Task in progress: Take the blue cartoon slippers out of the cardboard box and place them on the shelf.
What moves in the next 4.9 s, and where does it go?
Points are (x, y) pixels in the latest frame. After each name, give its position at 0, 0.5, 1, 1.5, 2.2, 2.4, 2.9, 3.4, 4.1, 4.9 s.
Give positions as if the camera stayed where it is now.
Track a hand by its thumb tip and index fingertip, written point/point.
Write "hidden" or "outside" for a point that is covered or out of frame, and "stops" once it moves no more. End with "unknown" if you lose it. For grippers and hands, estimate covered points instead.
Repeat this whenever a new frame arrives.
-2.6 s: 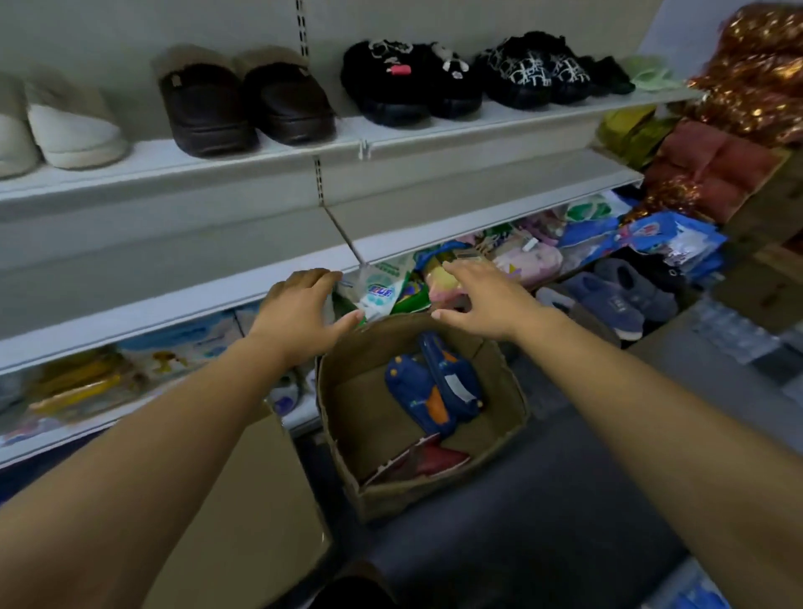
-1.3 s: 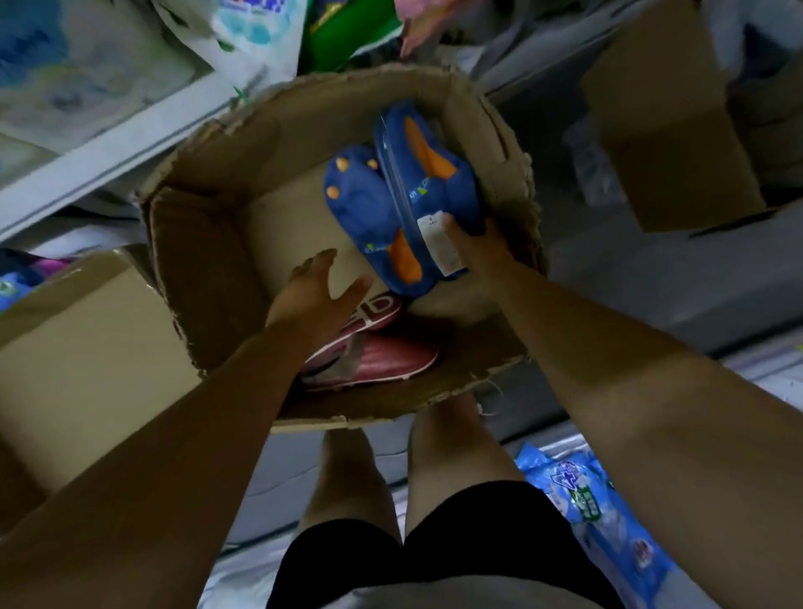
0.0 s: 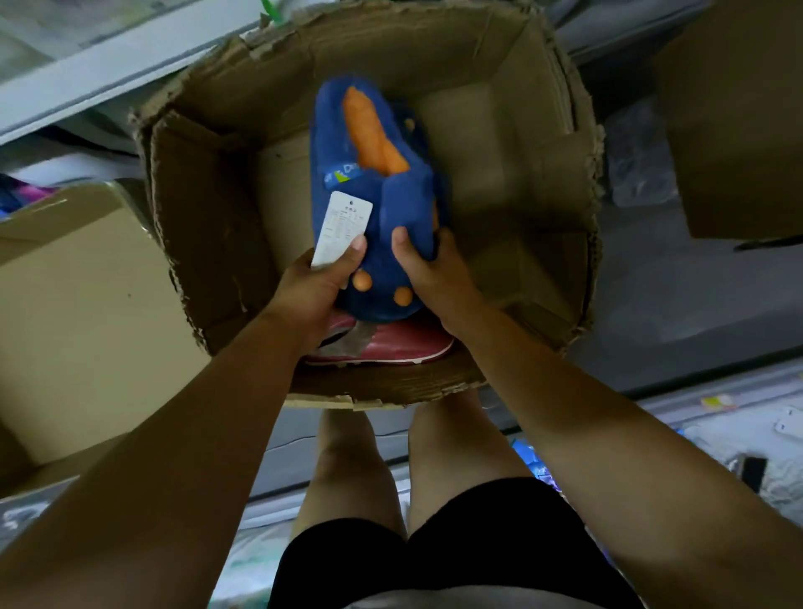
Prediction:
blue plush cartoon slipper with white tag: (373, 203) (293, 241) (293, 243) (294, 266) (297, 270) (293, 274) (175, 309) outside outside hidden
blue plush cartoon slipper: (418, 141) (398, 180) (416, 190) (422, 235) (429, 225) (434, 221) (378, 246) outside outside hidden
left hand: (366, 242)/(362, 245) (295, 267)/(295, 265) (292, 273)/(296, 273) (286, 282)/(283, 296) (290, 295)/(290, 300) (286, 306)/(285, 302) (157, 379)/(187, 341) outside outside unknown
right hand: (386, 224)/(419, 211) (412, 180)/(405, 201) (427, 152)/(431, 167) (411, 217)/(441, 214) (397, 240)/(418, 251) (404, 246)/(425, 245) (351, 332)/(421, 238) outside outside unknown

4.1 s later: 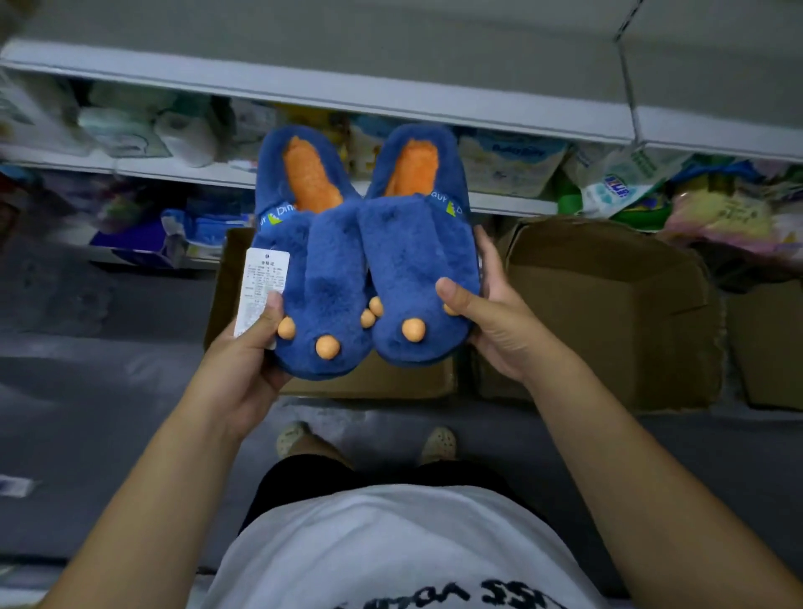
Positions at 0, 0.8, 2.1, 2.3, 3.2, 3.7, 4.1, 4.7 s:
blue plush cartoon slipper with white tag: (314, 251) outside outside outside outside outside stops
blue plush cartoon slipper: (420, 245) outside outside outside outside outside stops
left hand: (277, 294)/(292, 285) outside outside outside outside outside outside outside
right hand: (433, 288)/(466, 228) outside outside outside outside outside outside (471, 40)/outside

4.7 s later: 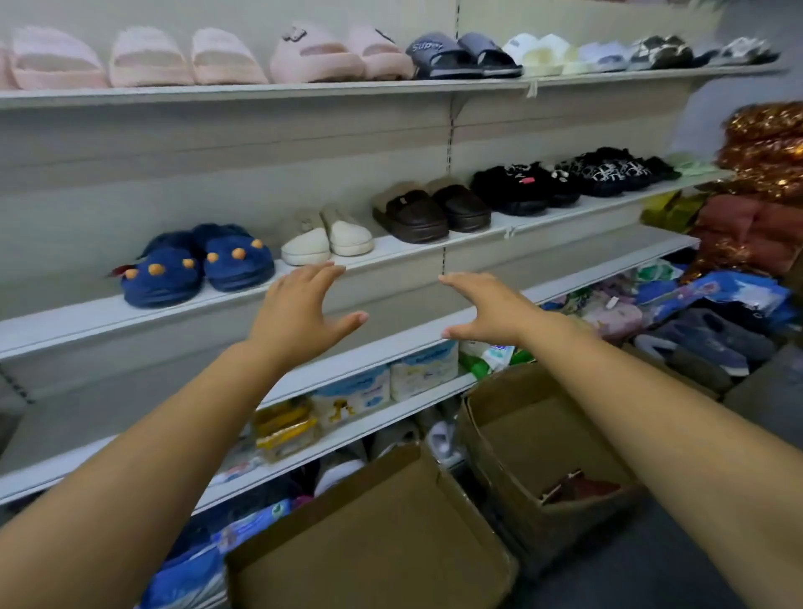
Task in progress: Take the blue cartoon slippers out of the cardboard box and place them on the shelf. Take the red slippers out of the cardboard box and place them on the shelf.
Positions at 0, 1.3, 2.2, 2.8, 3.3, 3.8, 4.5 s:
red slipper with grey fur collar: (590, 490) (590, 490) (590, 490) (590, 490) (560, 491) (557, 419) (565, 431)
red slipper with grey fur collar: (561, 486) (561, 486) (551, 461) (541, 431) (543, 416) (543, 416) (536, 449)
left hand: (365, 311)/(343, 262) (558, 446)/(535, 441) (537, 490)/(525, 485) (536, 488)/(524, 488) (536, 487)/(525, 487) (557, 453)/(546, 462) (561, 462)/(562, 478)
right hand: (441, 331)/(441, 272) (603, 443)/(597, 425) (560, 469)/(559, 472) (554, 439)/(561, 457) (572, 491)/(576, 490) (586, 431)/(583, 442) (586, 457)/(591, 469)

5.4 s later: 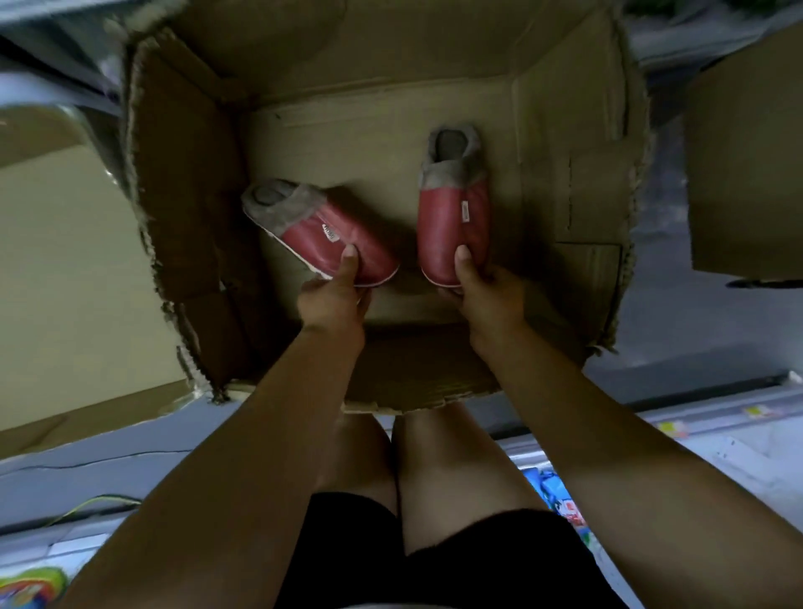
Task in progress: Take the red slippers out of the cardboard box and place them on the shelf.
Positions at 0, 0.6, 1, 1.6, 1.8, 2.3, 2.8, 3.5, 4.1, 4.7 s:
red slipper with grey fur collar: (453, 208) outside hidden hidden hidden hidden hidden hidden hidden hidden
red slipper with grey fur collar: (321, 234) outside hidden hidden hidden hidden hidden hidden hidden hidden
left hand: (358, 246)/(346, 262) (79, 495)/(99, 471) outside unknown
right hand: (458, 248)/(462, 260) (322, 413)/(347, 347) outside unknown

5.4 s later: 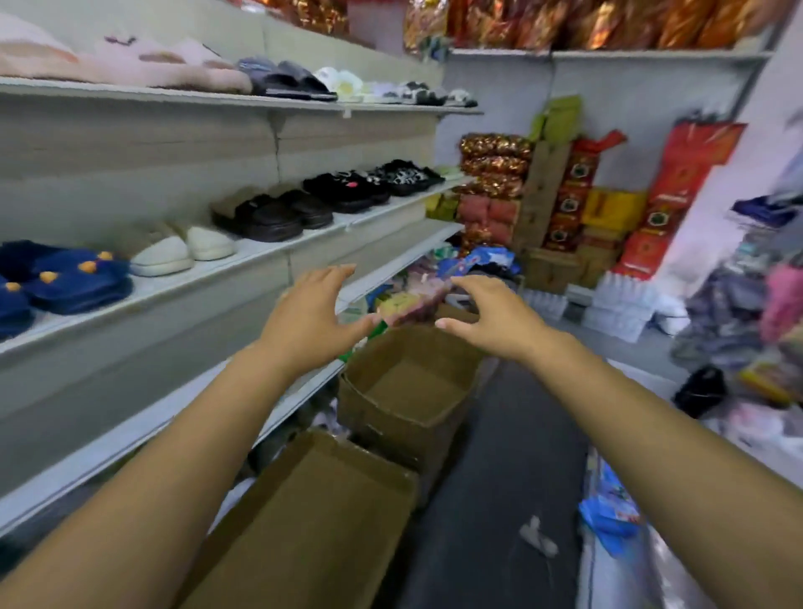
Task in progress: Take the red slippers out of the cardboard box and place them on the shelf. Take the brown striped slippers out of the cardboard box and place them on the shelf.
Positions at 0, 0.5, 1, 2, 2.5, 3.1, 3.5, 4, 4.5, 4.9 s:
blue-violet ribbed slipper with square patch: hidden hidden (483, 291) (483, 291) (483, 291) (483, 291) (479, 298) (481, 279) (494, 258) (492, 258)
left hand: (376, 312)/(351, 261) (540, 270)/(524, 232) (530, 224)/(521, 198) (517, 247)/(507, 238) (493, 262)/(479, 262) (483, 285)/(471, 293) (482, 293)/(468, 301) (482, 291)/(469, 300) (482, 287)/(478, 294) (481, 288)/(478, 295)
right hand: (434, 319)/(448, 274) (591, 297)/(608, 261) (564, 238)/(578, 216) (555, 249)/(559, 236) (521, 257)/(518, 252) (495, 285)/(495, 290) (491, 297)/(493, 303) (490, 275)/(488, 286) (502, 256)/(502, 274) (502, 256)/(502, 271)

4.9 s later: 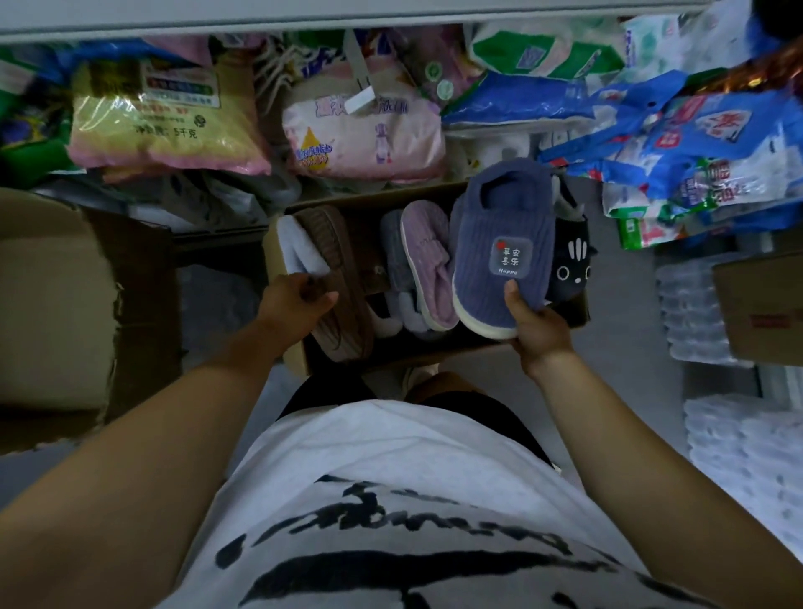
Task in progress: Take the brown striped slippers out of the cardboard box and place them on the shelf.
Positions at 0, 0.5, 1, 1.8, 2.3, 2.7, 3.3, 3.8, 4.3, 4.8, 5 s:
brown striped slipper with white lining: (326, 279) (326, 284) (296, 290) (269, 294) (286, 273) (222, 298) (225, 288) (231, 286) (290, 268) (340, 264) (344, 267)
brown striped slipper with white lining: (371, 274) (371, 274) (371, 274) (343, 256) (364, 233) (371, 263) (386, 232) (334, 280) (343, 285) hidden hidden
left hand: (335, 295)/(321, 297) (326, 315)/(322, 282) (269, 281)/(268, 290) (236, 302)/(252, 303) (263, 287)/(281, 280) (202, 317)/(215, 314) (187, 310)/(205, 306) (187, 301)/(208, 300) (250, 274)/(268, 272) (330, 264)/(346, 269) (347, 278)/(355, 287)
right hand: (506, 283)/(504, 294) (507, 283)/(519, 295) (399, 272)/(403, 294) (356, 265)/(353, 275) (363, 265)/(368, 261) (374, 272)/(371, 273) (396, 239)/(394, 240) (341, 284)/(343, 287) (406, 279)/(409, 278) (481, 289)/(514, 287) (479, 283)/(499, 285)

